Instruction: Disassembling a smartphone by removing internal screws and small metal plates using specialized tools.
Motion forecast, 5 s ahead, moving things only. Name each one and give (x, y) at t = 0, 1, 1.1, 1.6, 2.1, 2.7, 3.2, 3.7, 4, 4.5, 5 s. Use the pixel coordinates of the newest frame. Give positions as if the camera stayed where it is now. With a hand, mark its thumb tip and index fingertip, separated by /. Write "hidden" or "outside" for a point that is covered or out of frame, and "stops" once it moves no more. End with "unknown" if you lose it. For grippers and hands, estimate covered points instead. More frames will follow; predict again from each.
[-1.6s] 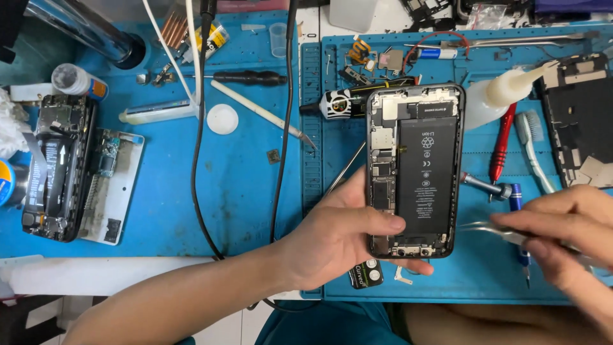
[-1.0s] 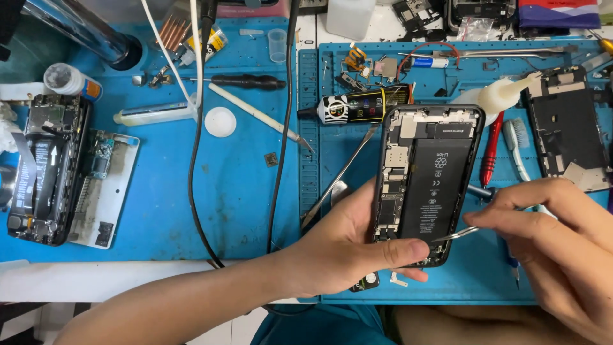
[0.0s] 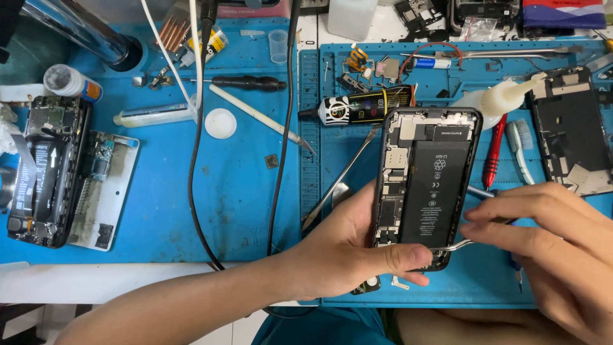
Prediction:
opened smartphone body with exposed Li-ion battery: (426, 189) (420, 188) (423, 188) (426, 190) (422, 192) (414, 184) stops
curved metal tweezers: (471, 241) (468, 239) (468, 239) (479, 241) (469, 252) (451, 254) (452, 253) (451, 251) (450, 251) (450, 249) (401, 246)
left hand: (421, 256)/(426, 169) (423, 245)/(425, 171) (421, 243)/(424, 170) (417, 225)/(421, 168) (392, 190)/(417, 165) (373, 174)/(425, 168) (374, 176)/(427, 170) (373, 175)/(426, 171) (373, 175)/(425, 169) (375, 178)/(420, 172) (374, 180)/(412, 169)
right hand: (520, 244)/(464, 228) (452, 298)/(446, 232) (448, 306)/(444, 232) (443, 318)/(454, 234) (502, 269)/(464, 237) (456, 276)/(417, 242) (450, 283)/(411, 241) (446, 288)/(410, 242) (447, 287)/(410, 243) (447, 279)/(407, 237) (422, 303)/(408, 242)

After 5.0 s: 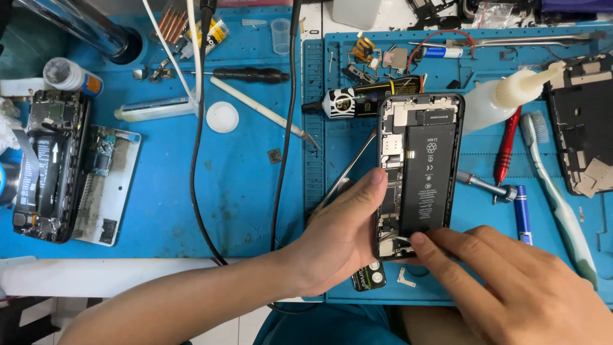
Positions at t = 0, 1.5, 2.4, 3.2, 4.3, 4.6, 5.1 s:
opened smartphone body with exposed Li-ion battery: (420, 176) (423, 177) (423, 180) (429, 182) (425, 176) (430, 184) (457, 231)
curved metal tweezers: (407, 241) (422, 249) (420, 243) (427, 255) (491, 324) (508, 253) (486, 260)
left hand: (380, 173)/(420, 162) (385, 176)/(420, 163) (381, 174)/(422, 162) (385, 179)/(428, 167) (385, 173)/(425, 157) (401, 191)/(426, 166) (443, 255)/(470, 211)
right hand: (429, 299)/(415, 237) (427, 310)/(435, 245) (461, 264)/(431, 243) (472, 273)/(435, 256) (499, 316)/(484, 320) (512, 267)/(492, 249) (510, 271)/(463, 246)

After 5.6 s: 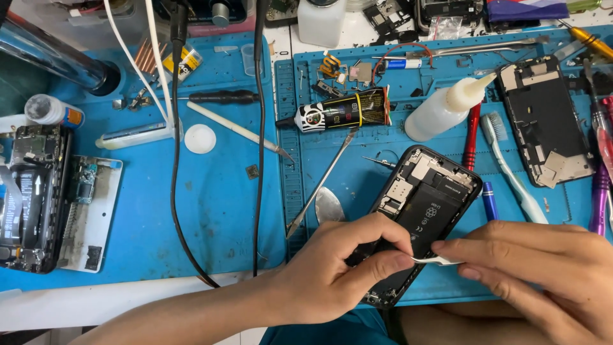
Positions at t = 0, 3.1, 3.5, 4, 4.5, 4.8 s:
opened smartphone body with exposed Li-ion battery: (414, 226) (509, 271) (463, 270) (397, 173) (380, 155) (380, 155)
curved metal tweezers: (444, 261) hidden (599, 190) (505, 252) (448, 244) (445, 242)
left hand: (408, 259)/(413, 257) (399, 254)/(388, 270) (408, 284)/(417, 283) (376, 224)/(383, 174) (366, 214)/(364, 161) (368, 213)/(359, 148)
right hand: (468, 265)/(421, 250) (552, 202)/(585, 217) (508, 207)/(561, 212) (507, 266)/(472, 231) (475, 263)/(441, 238) (476, 259)/(440, 235)

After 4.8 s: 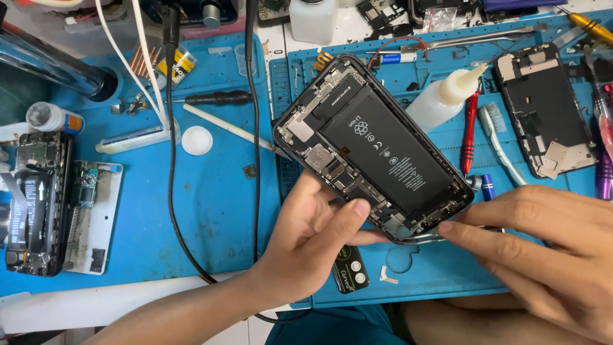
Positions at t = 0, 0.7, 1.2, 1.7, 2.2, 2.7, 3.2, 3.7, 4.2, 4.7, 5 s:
opened smartphone body with exposed Li-ion battery: (374, 149) (354, 150) (331, 167) (325, 173) (330, 167) (328, 172) (330, 177) (331, 167) stops
curved metal tweezers: (443, 236) (427, 222) (418, 213) (425, 219) (454, 228) (440, 217) (426, 218) (451, 222) (441, 224) (412, 213) (436, 216)
left hand: (363, 208)/(354, 143) (364, 207)/(351, 144) (358, 215)/(314, 248) (354, 215)/(316, 251) (362, 206)/(370, 230) (358, 218)/(329, 255) (360, 219)/(313, 252) (358, 209)/(311, 245) (364, 203)/(357, 155) (361, 198)/(350, 147) (362, 197)/(341, 142)
right hand: (475, 252)/(437, 228) (470, 241)/(433, 211) (443, 245)/(427, 218) (467, 232)/(429, 209) (446, 241)/(432, 223) (451, 236)/(426, 204) (451, 236)/(425, 213) (438, 243)/(427, 221) (422, 249)/(418, 224) (420, 216)/(403, 209) (420, 224)/(412, 227)

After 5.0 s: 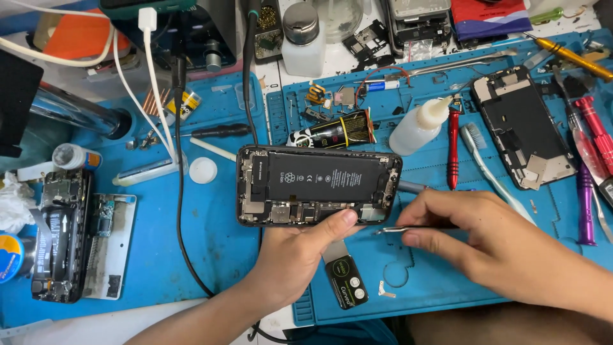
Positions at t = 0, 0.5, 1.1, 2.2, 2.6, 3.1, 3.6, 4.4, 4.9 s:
opened smartphone body with exposed Li-ion battery: (318, 186) (312, 190) (301, 194) (315, 186) (313, 185) (311, 179) (309, 180) (310, 178) (316, 179)
curved metal tweezers: (420, 228) hidden hidden (593, 248) (587, 250) (581, 251) (574, 253) (561, 200) (548, 190)
left hand: (349, 214)/(330, 164) (341, 221)/(349, 225) (333, 229)/(334, 240) (348, 217)/(344, 181) (342, 218)/(345, 228) (343, 212)/(342, 229) (342, 213)/(347, 217) (343, 209)/(345, 181) (346, 212)/(353, 217)
right hand: (405, 237)/(400, 239) (452, 234)/(435, 231) (498, 241)/(481, 217) (433, 212)/(417, 204) (435, 215)/(424, 186) (462, 198)/(453, 191) (542, 152)/(535, 164) (467, 132)/(465, 124) (477, 106)/(472, 112)

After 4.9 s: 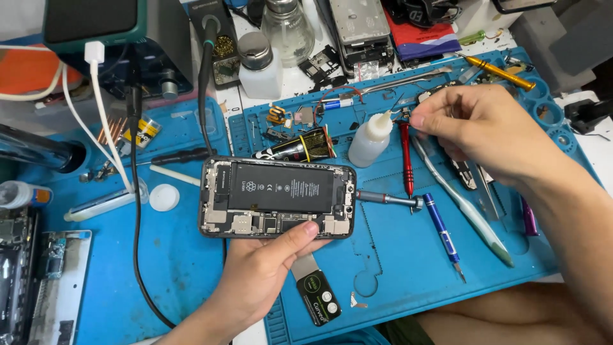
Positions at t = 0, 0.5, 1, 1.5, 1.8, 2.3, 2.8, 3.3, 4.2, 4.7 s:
opened smartphone body with exposed Li-ion battery: (278, 197) (275, 199) (271, 210) (275, 230) (275, 220) (290, 213) (287, 208) (284, 201) (278, 204) (278, 200)
curved metal tweezers: (486, 192) (477, 180) (431, 156) (435, 179) (430, 189) (430, 189) (430, 189) (430, 189) (437, 191) (456, 179)
left hand: (309, 228)/(316, 232) (305, 225)/(311, 238) (302, 227)/(288, 238) (300, 257)/(298, 249) (303, 238)/(316, 218) (312, 226)/(300, 183) (309, 222)/(301, 178) (308, 228)/(291, 165) (307, 220)/(289, 167) (300, 219)/(286, 165)
right hand: (418, 120)/(415, 126) (463, 128)/(449, 72) (442, 118)/(425, 90) (414, 135)/(404, 127) (399, 142)/(393, 134) (403, 152)/(400, 126) (407, 152)/(443, 156) (406, 160)/(414, 156) (420, 166)/(412, 143) (470, 200)/(433, 173)

